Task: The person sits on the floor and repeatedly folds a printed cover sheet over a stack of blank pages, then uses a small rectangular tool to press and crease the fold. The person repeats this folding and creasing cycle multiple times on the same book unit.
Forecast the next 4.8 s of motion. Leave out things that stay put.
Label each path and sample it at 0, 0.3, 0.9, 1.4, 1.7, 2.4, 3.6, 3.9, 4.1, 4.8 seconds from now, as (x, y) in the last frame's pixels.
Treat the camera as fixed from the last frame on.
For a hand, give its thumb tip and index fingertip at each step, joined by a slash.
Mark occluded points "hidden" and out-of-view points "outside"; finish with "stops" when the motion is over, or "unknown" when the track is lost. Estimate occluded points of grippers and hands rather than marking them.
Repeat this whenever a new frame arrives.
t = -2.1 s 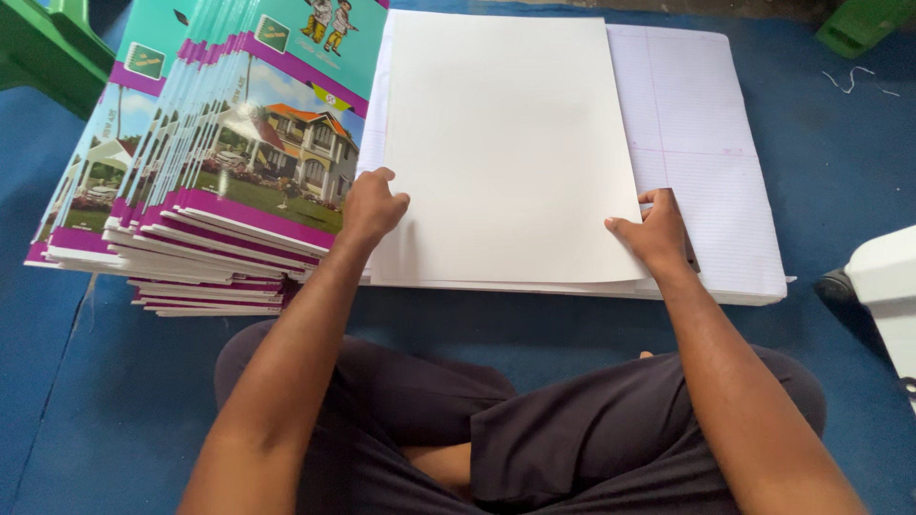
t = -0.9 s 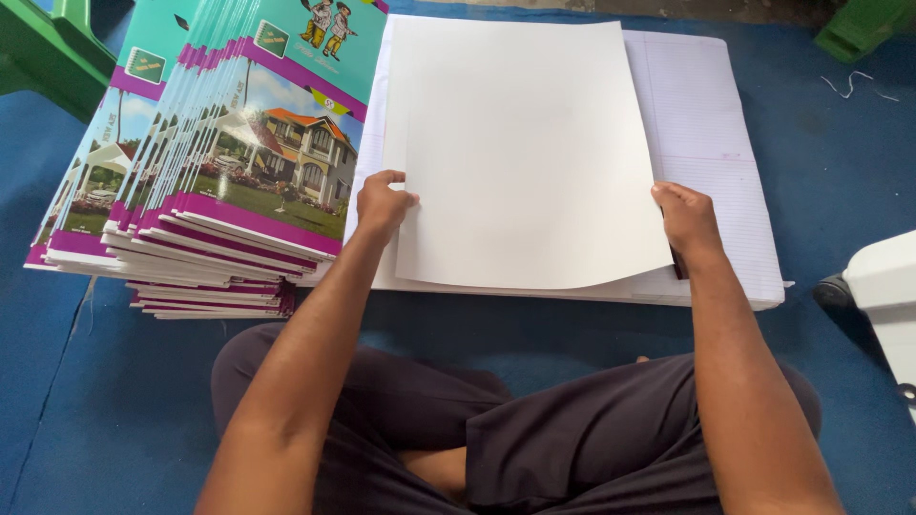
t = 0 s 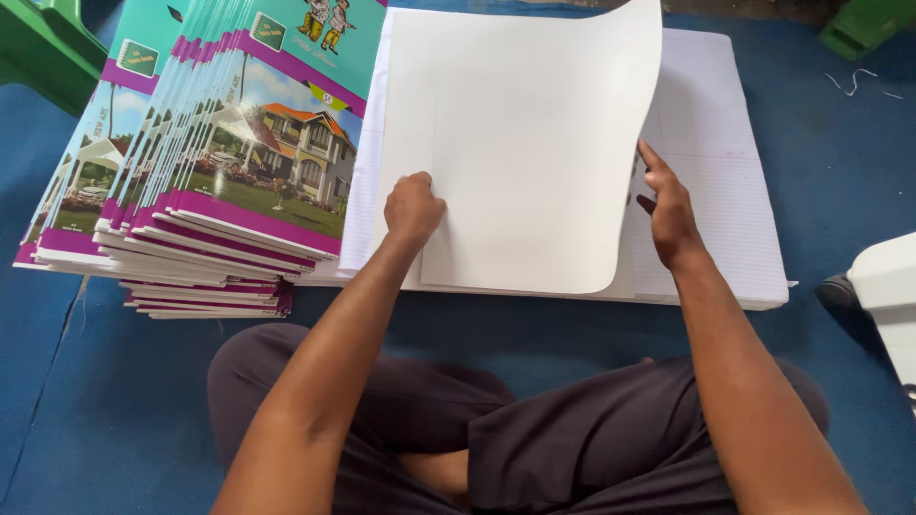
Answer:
printed notebook cover sheet: (527, 152) (525, 154) (531, 155) (527, 147) (514, 145) (504, 151) (496, 153) stops
left hand: (431, 202)/(427, 197) (443, 196)/(447, 172) (463, 189)/(454, 173) (474, 144)/(467, 180) (480, 150)/(468, 179) (475, 160)/(467, 181) (434, 186)/(432, 180) (434, 186)/(433, 182) (434, 186)/(433, 181) (461, 187)/(465, 181)
right hand: (649, 174)/(642, 140) (599, 182)/(600, 137) (543, 187)/(550, 147) (500, 203)/(501, 167) (479, 211)/(479, 177) (515, 150)/(537, 107) (498, 170)/(519, 125) (494, 171)/(517, 127) stops

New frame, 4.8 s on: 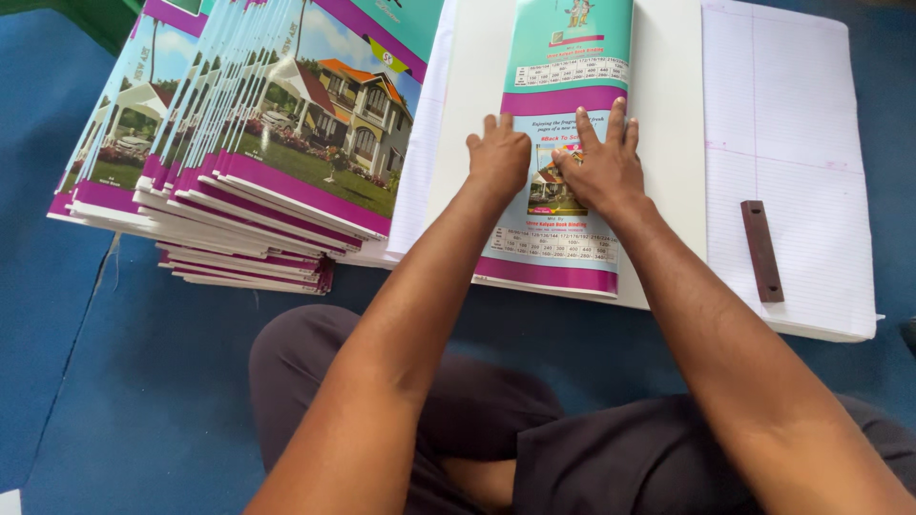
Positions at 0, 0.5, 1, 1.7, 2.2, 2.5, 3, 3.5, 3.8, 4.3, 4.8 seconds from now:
dark brown rectangular creasing tool: (761, 252) (761, 252) (761, 252) (761, 252) (761, 252) (761, 252) (761, 252) (757, 251) (753, 224) (640, 146) (607, 165)
left hand: (513, 164)/(518, 157) (520, 170)/(530, 136) (526, 150)/(532, 123) (512, 179)/(528, 126) (517, 169)/(530, 123) (521, 160)/(529, 123) (513, 176)/(528, 121) (511, 176)/(527, 121) (511, 177)/(527, 121) (511, 169)/(526, 124) (526, 150)/(535, 118)
right hand: (554, 154)/(581, 110) (570, 140)/(598, 79) (564, 149)/(591, 96) (558, 154)/(602, 102) (591, 133)/(603, 106) (637, 126)/(644, 114) (729, 194)/(744, 187) (732, 255)/(750, 253) (735, 230)/(744, 221) (646, 174)/(626, 147) (627, 192)/(594, 176)

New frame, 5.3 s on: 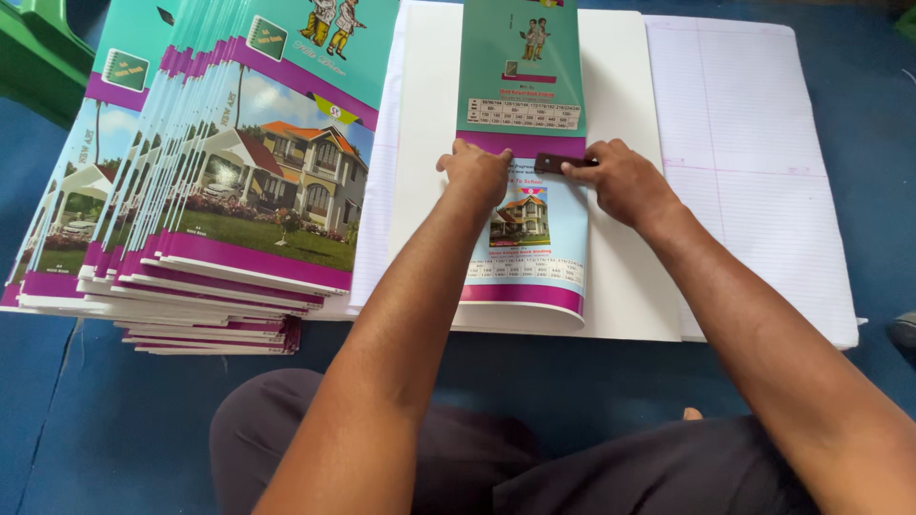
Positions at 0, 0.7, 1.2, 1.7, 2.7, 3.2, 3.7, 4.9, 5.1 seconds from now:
dark brown rectangular creasing tool: (567, 166) (563, 107) (558, 78) (563, 46) (567, 35) (565, 74) (566, 107) (564, 186) (561, 200)
left hand: (498, 180)/(510, 151) (504, 188)/(510, 158) (505, 218)/(511, 161) (509, 237)/(510, 163) (505, 237)/(508, 163) (506, 193)/(509, 162) (510, 173)/(507, 161) (493, 174)/(506, 150) (494, 176)/(505, 151)
right hand: (590, 172)/(561, 172) (579, 122)/(571, 125) (573, 99)/(572, 98) (578, 59)/(580, 61) (595, 71)/(578, 44) (594, 103)/(574, 74) (589, 129)/(571, 105) (592, 204)/(562, 175) (585, 217)/(560, 192)

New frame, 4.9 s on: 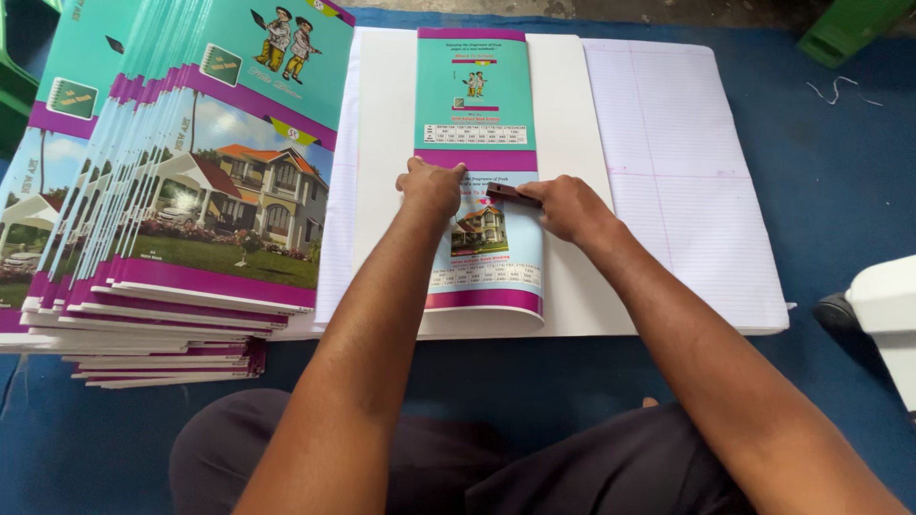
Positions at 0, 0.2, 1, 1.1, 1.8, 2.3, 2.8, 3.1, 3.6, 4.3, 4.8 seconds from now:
printed notebook cover sheet: (478, 163) (476, 163) (476, 162) (476, 162) (473, 162) (471, 162) (469, 159) (469, 161) (468, 160) (466, 158) (449, 144)
dark brown rectangular creasing tool: (515, 196) (512, 210) (516, 270) (516, 276) (517, 306) (522, 323) (587, 245) (634, 222) (656, 225) (670, 246) (670, 246)
left hand: (452, 188)/(463, 165) (453, 190)/(463, 166) (453, 189)/(461, 163) (452, 188)/(460, 163) (454, 208)/(451, 194) (448, 212)/(447, 210) (459, 229)/(459, 218) (526, 239)/(497, 217) (532, 250)/(508, 216) (530, 238)/(525, 238) (501, 217)/(503, 215)
right hand: (546, 212)/(517, 186) (541, 225)/(516, 202) (548, 272)/(522, 262) (544, 278)/(522, 269) (551, 308)/(523, 296) (553, 312)/(527, 301) (607, 260)/(588, 229) (645, 244)/(635, 217) (655, 247)/(657, 226) (596, 234)/(605, 218) (590, 238)/(604, 221)

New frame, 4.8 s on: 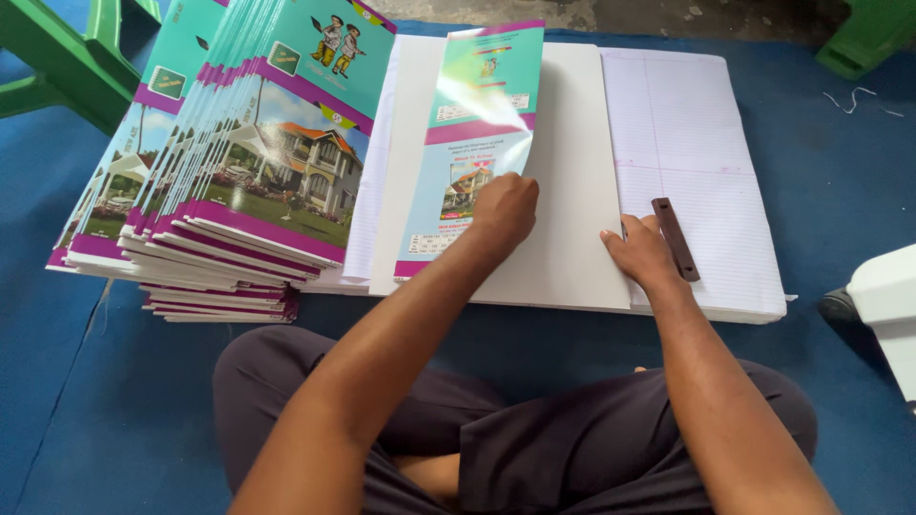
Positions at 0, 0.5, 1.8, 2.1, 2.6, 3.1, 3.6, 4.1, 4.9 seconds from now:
printed notebook cover sheet: (477, 140) (455, 101) (335, 113) (329, 115) (314, 127) stops
printed notebook cover sheet: (564, 169) (564, 169) (564, 169) (564, 169) (564, 169) (564, 169) (564, 169) (564, 169) (502, 163)
left hand: (519, 208)/(522, 207) (464, 168)/(470, 164) (307, 128)/(309, 112) (293, 132)/(297, 113) (272, 141)/(269, 120) (374, 188)/(366, 168) (421, 222)/(395, 206) (431, 228)/(393, 203) (434, 229)/(390, 199)
right hand: (604, 235)/(620, 221) (605, 232)/(622, 217) (607, 233)/(627, 216) (608, 234)/(628, 217) (610, 234)/(628, 220) (608, 235)/(629, 221) (608, 236)/(625, 235) (603, 235)/(631, 243) (620, 216)/(632, 197)

